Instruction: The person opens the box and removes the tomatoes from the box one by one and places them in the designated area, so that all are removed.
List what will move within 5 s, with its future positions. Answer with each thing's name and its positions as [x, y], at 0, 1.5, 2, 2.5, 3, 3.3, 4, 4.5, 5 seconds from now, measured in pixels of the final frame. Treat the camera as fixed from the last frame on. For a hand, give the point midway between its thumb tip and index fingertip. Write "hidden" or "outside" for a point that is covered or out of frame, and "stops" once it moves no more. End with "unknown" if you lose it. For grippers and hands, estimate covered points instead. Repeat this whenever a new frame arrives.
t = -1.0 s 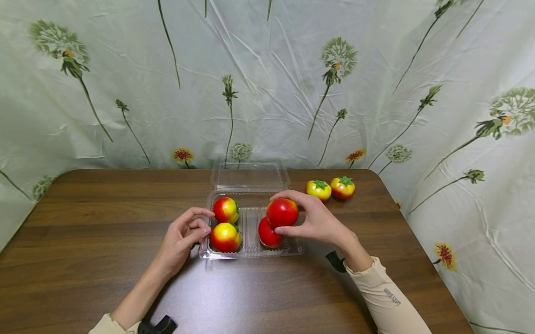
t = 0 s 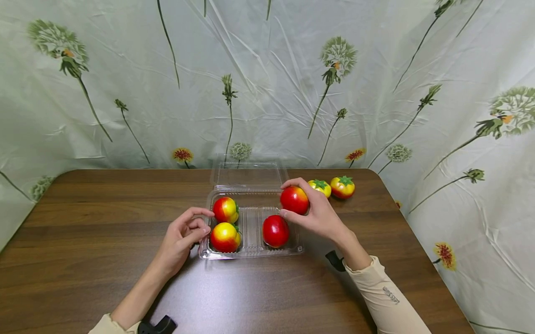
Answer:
red and yellow tomato: [294, 200] [299, 188] [314, 178] [342, 171] [364, 169] [371, 172] [372, 182] stops
right hand: [279, 201] [290, 187] [309, 177] [338, 168] [360, 166] [368, 169] [370, 180] [368, 184] [371, 180]

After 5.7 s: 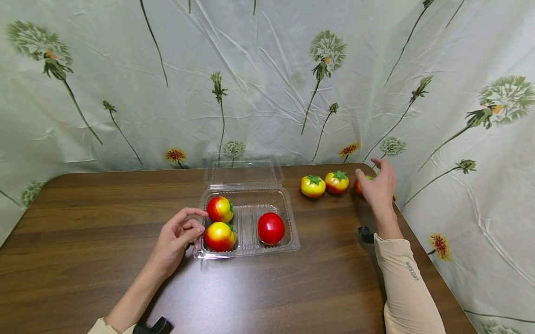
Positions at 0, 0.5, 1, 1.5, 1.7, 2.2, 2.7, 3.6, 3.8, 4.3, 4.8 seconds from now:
right hand: [365, 164] [354, 165] [333, 168] [314, 178] [307, 183] [294, 195] [282, 213] [268, 230] [266, 231] [266, 231] [263, 223]

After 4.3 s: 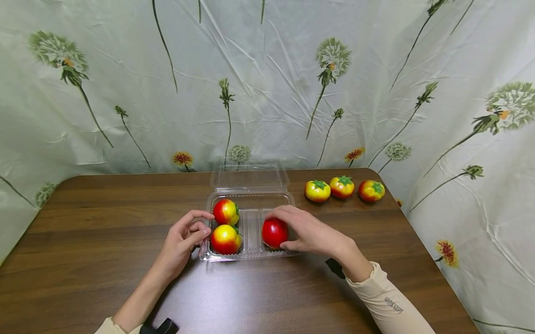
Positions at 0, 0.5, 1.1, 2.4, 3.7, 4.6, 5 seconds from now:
red and yellow tomato: [275, 233] [273, 223] [276, 215] [322, 209] [331, 219] [326, 214] [328, 216]
right hand: [270, 234] [268, 226] [272, 217] [318, 208] [329, 219] [324, 214] [326, 211]

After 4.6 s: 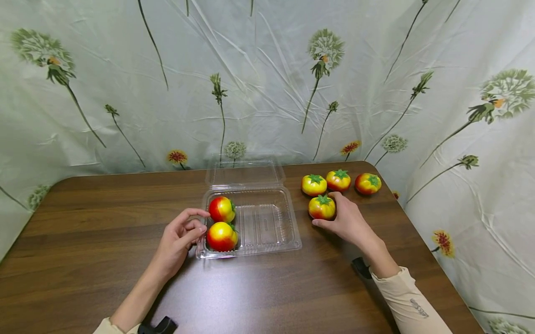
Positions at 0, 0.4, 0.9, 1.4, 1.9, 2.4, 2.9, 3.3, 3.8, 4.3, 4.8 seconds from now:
right hand: [320, 209] [322, 206] [322, 211] [321, 209] [321, 208] [321, 206] [321, 201] [308, 195] [276, 201] [246, 210] [229, 223]

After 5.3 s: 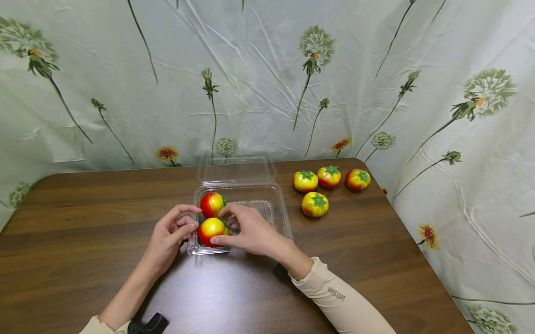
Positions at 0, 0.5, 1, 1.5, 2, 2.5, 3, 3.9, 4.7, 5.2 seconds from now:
red and yellow tomato: [213, 232] [215, 231] [221, 228] [229, 218] [237, 208] [243, 208] [249, 202] [287, 184] [336, 185] [340, 189]
right hand: [211, 231] [212, 232] [218, 225] [224, 218] [231, 207] [238, 205] [243, 203] [281, 183] [333, 183] [339, 186]

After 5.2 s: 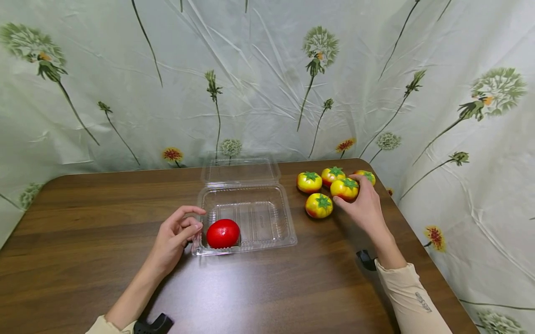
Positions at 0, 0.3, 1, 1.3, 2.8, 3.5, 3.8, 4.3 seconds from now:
right hand: [343, 187] [342, 190] [340, 195] [340, 194] [325, 187] [289, 187] [268, 190] [244, 194]

